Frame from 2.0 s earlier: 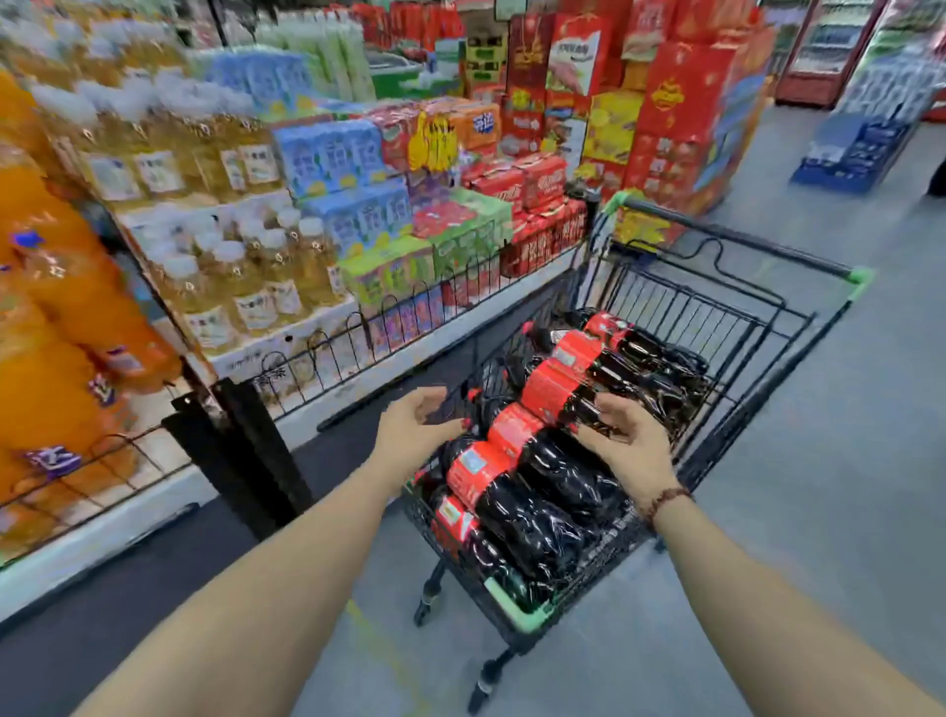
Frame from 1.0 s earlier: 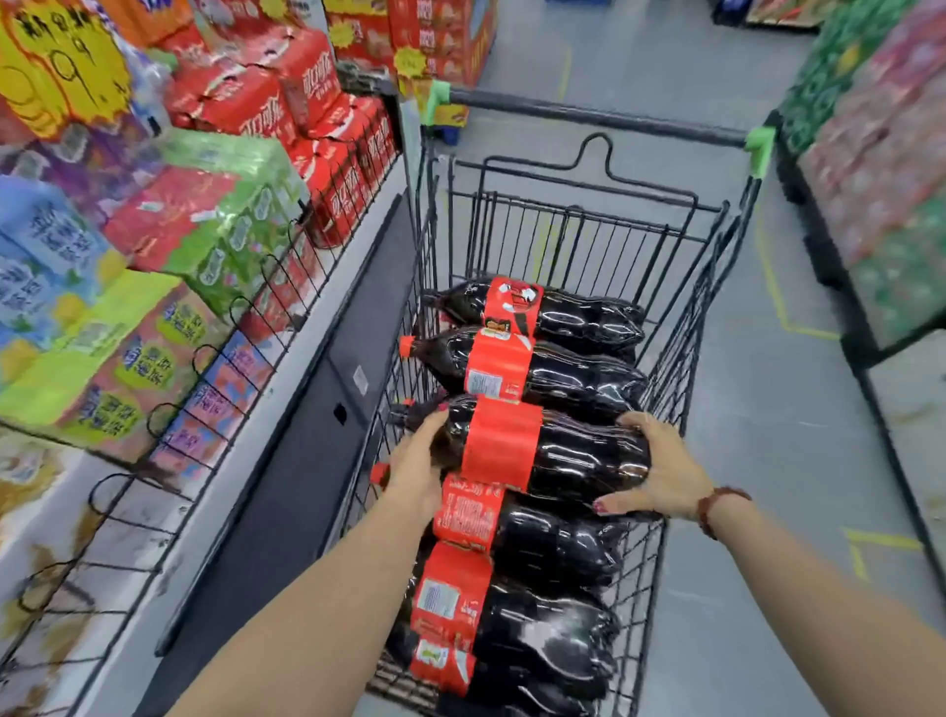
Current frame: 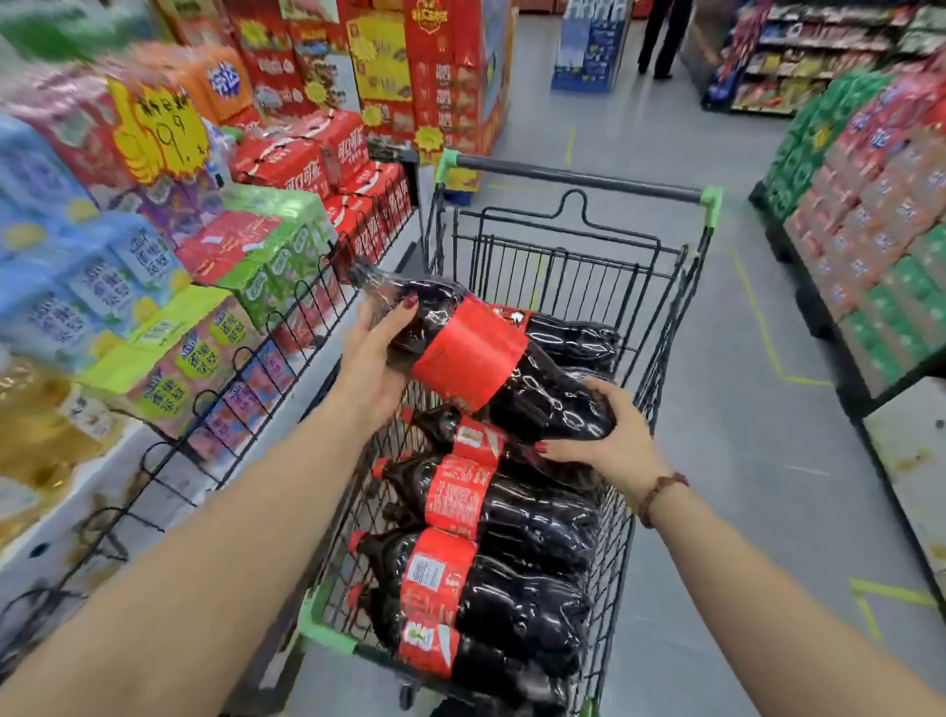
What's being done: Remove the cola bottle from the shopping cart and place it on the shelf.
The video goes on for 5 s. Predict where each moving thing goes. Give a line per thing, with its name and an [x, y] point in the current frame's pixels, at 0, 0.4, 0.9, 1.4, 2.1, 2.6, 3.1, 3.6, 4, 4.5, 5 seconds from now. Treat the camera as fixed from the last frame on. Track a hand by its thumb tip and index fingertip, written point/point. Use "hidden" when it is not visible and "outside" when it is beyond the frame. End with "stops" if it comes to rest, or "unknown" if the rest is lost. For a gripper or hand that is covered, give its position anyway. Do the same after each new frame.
black-capped cola bottle: [485, 362] [397, 415] outside hidden hidden hidden hidden hidden hidden hidden hidden
left hand: [417, 311]/[412, 288] [318, 363]/[220, 283] unknown
right hand: [539, 452]/[573, 383] [498, 518]/[505, 425] outside unknown

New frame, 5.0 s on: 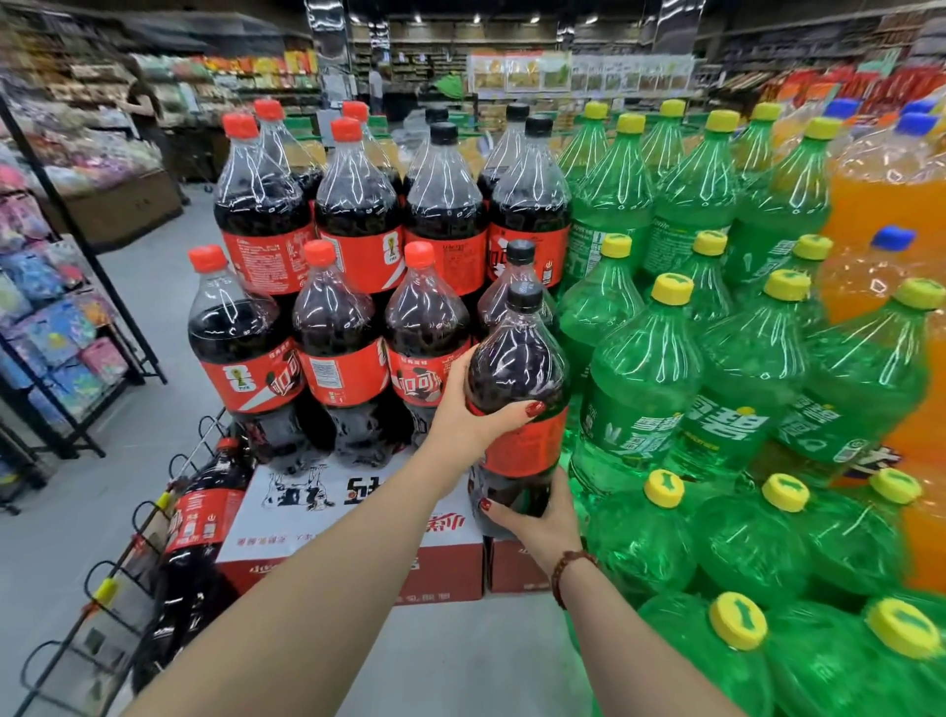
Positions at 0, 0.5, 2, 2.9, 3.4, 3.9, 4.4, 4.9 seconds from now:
left hand: [530, 411]/[494, 353] [533, 406]/[473, 360] unknown
right hand: [481, 506]/[520, 460] [481, 489]/[555, 434] unknown

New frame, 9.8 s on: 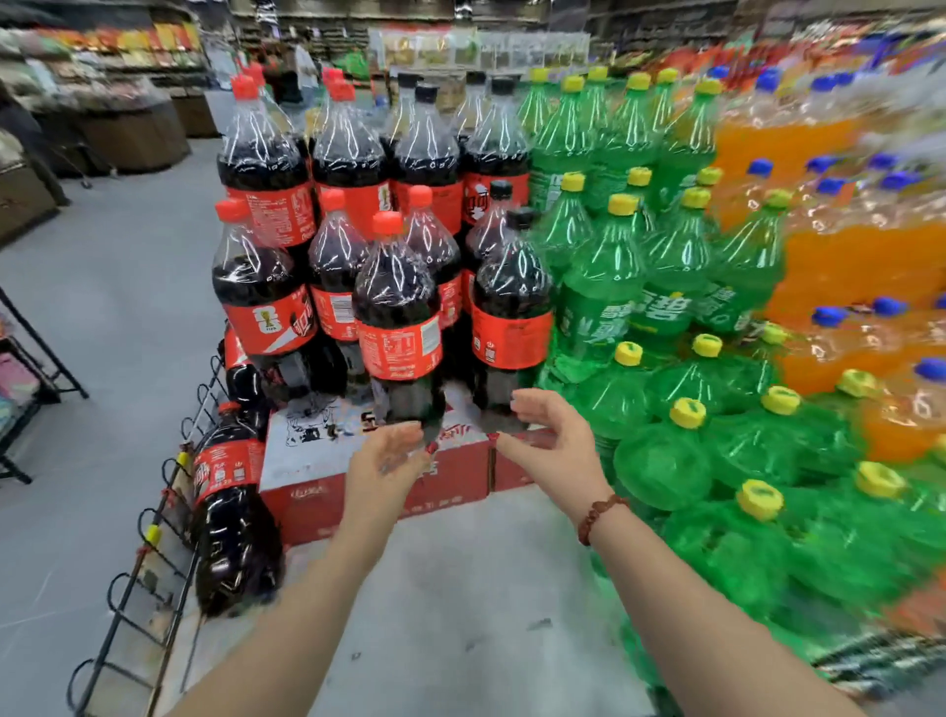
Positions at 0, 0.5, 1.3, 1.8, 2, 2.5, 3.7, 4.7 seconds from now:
left hand: [429, 453]/[423, 430] outside outside outside outside outside outside outside
right hand: [494, 438]/[510, 400] outside unknown

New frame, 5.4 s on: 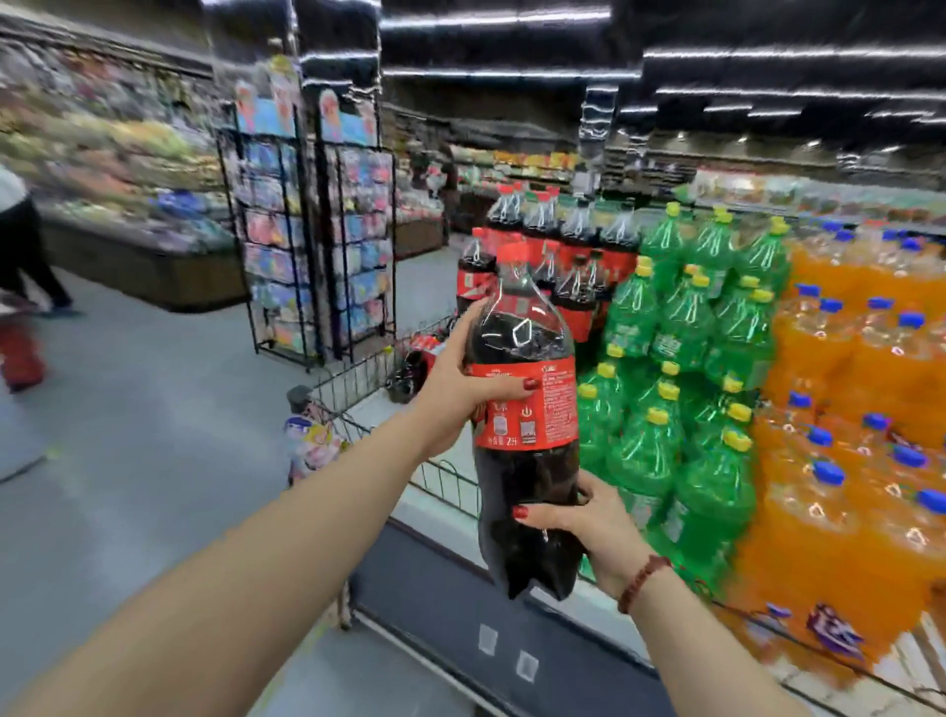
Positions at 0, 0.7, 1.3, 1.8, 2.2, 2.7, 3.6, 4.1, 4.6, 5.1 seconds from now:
red-capped cola bottle: [525, 421] [439, 314] [445, 281] [462, 288] [465, 292] [464, 288] [472, 293] [468, 291] [468, 291] hidden
left hand: [534, 399]/[509, 310] [442, 302]/[428, 256] [447, 278]/[446, 241] [462, 293]/[464, 258] [464, 296]/[468, 261] [461, 312]/[461, 290] [464, 318]/[463, 295] [448, 323]/[448, 315] [493, 377]/[496, 360] [611, 565]/[630, 539]
right hand: [520, 530]/[528, 488] [433, 374]/[442, 358] [439, 331]/[451, 317] [454, 336]/[469, 321] [455, 339]/[475, 326] [439, 316]/[477, 306] [453, 325]/[481, 320] [465, 330]/[488, 327] [520, 384]/[540, 378] [650, 622]/[704, 642]

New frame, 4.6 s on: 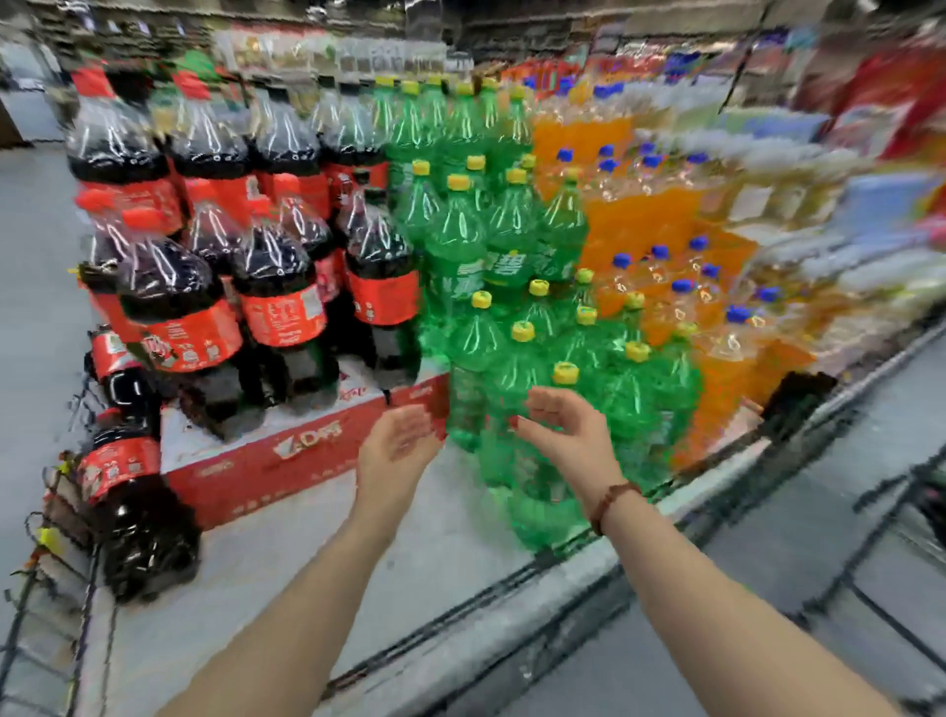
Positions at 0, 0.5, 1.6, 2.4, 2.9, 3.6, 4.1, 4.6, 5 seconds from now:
left hand: [436, 442]/[428, 416] [859, 548]/[847, 508] outside outside outside outside outside outside outside
right hand: [510, 427]/[525, 399] outside outside outside outside outside outside outside outside

